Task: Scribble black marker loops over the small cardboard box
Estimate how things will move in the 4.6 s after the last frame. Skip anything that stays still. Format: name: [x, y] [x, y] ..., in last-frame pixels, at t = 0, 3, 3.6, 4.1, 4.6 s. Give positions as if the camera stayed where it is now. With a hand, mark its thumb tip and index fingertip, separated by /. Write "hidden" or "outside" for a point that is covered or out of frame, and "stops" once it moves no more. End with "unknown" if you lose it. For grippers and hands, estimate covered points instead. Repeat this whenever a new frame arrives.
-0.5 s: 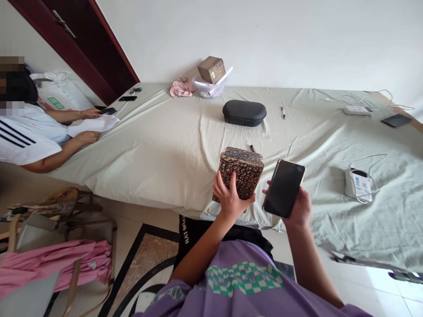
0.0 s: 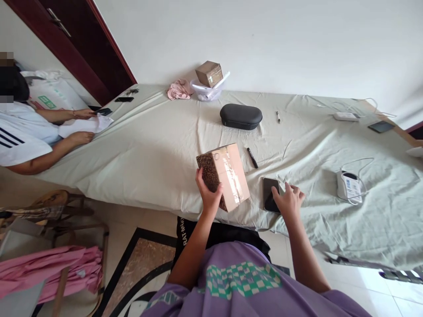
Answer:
small cardboard box with black scribbles: [223, 177] [238, 176] [235, 179] [244, 196] [242, 196]
left hand: [222, 182]/[203, 168] [208, 210]/[183, 165] [210, 214]/[186, 172] [214, 224]/[210, 174] [213, 200]/[205, 175]
right hand: [271, 186]/[277, 183] [254, 207]/[283, 162] [253, 216]/[258, 171] unknown

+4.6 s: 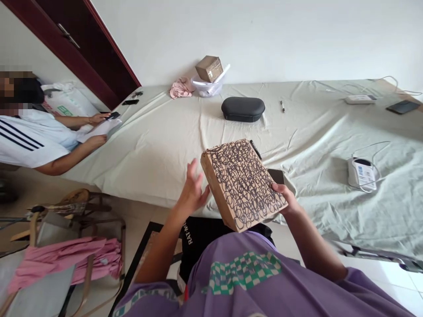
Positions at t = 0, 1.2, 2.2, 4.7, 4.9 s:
small cardboard box with black scribbles: [243, 184] [235, 182] [233, 164] hidden hidden
black marker: [256, 151] [256, 151] [256, 151] [259, 137] [259, 137]
right hand: [268, 180]/[251, 168] [244, 210]/[253, 161] [261, 186]/[263, 168] [244, 128]/[246, 136] [244, 127]/[247, 135]

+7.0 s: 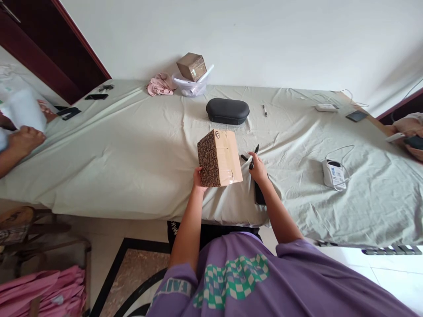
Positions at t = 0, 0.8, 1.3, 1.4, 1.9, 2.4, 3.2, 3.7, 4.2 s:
black marker: [254, 158] [255, 164] [252, 163] [251, 163] [248, 164] [247, 165] [244, 164] [241, 161] hidden
right hand: [251, 167]/[247, 154] [259, 171]/[256, 166] [257, 169]/[254, 164] [257, 169]/[254, 164] [254, 169]/[251, 165] [252, 170]/[249, 166] [248, 169]/[246, 168] [244, 166]/[244, 165] [239, 156]/[239, 156]

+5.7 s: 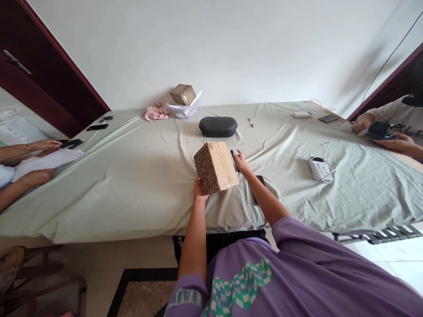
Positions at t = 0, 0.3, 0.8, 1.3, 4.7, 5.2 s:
small cardboard box with black scribbles: [216, 167] [217, 169] [219, 173] [220, 171] [235, 172] [225, 197]
black smartphone: [259, 188] [251, 189] [246, 179] [249, 178] hidden [274, 184]
left hand: [202, 176]/[208, 172] [202, 176]/[209, 173] [204, 179]/[211, 175] [205, 179]/[211, 174] [208, 197]/[200, 169] [202, 214]/[185, 163]
right hand: [234, 154]/[239, 151] [247, 181]/[261, 172] [251, 188]/[268, 183] [249, 187]/[264, 180] [250, 200]/[274, 164] [280, 200]/[258, 170]

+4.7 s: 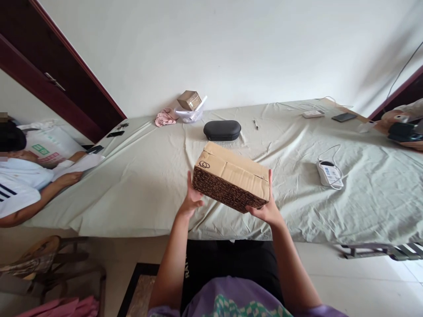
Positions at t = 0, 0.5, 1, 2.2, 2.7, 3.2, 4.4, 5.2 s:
small cardboard box with black scribbles: [231, 177] [219, 202] [227, 193] [227, 222] [236, 198] [231, 187] [227, 159] [222, 166]
left hand: [204, 202]/[200, 174] [199, 217]/[183, 169] [186, 192]/[177, 170] [196, 218]/[206, 199] [221, 222]/[209, 176] [217, 203]/[206, 167] unknown
right hand: [244, 206]/[272, 170] [270, 208]/[255, 175] [257, 197]/[242, 190] [251, 215]/[233, 199] [245, 221]/[240, 171] [240, 215]/[246, 162] [238, 165]/[230, 165] [249, 159]/[249, 159]

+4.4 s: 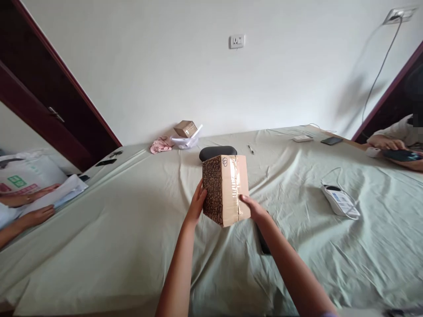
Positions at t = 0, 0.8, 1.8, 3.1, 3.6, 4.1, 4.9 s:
small cardboard box with black scribbles: [225, 189] [219, 197] [221, 206] [224, 206] [225, 203] stops
black marker: [237, 193] [237, 193] [243, 188] [243, 197] [245, 198] [259, 196] [231, 196]
black marker cap: [234, 186] [234, 186] [237, 178] hidden hidden hidden hidden
right hand: [238, 196]/[229, 196] [248, 187]/[249, 187] [242, 186]/[243, 189] [242, 196]/[242, 191] [248, 200]/[247, 189] [258, 187]/[262, 181] [222, 182]/[224, 183]

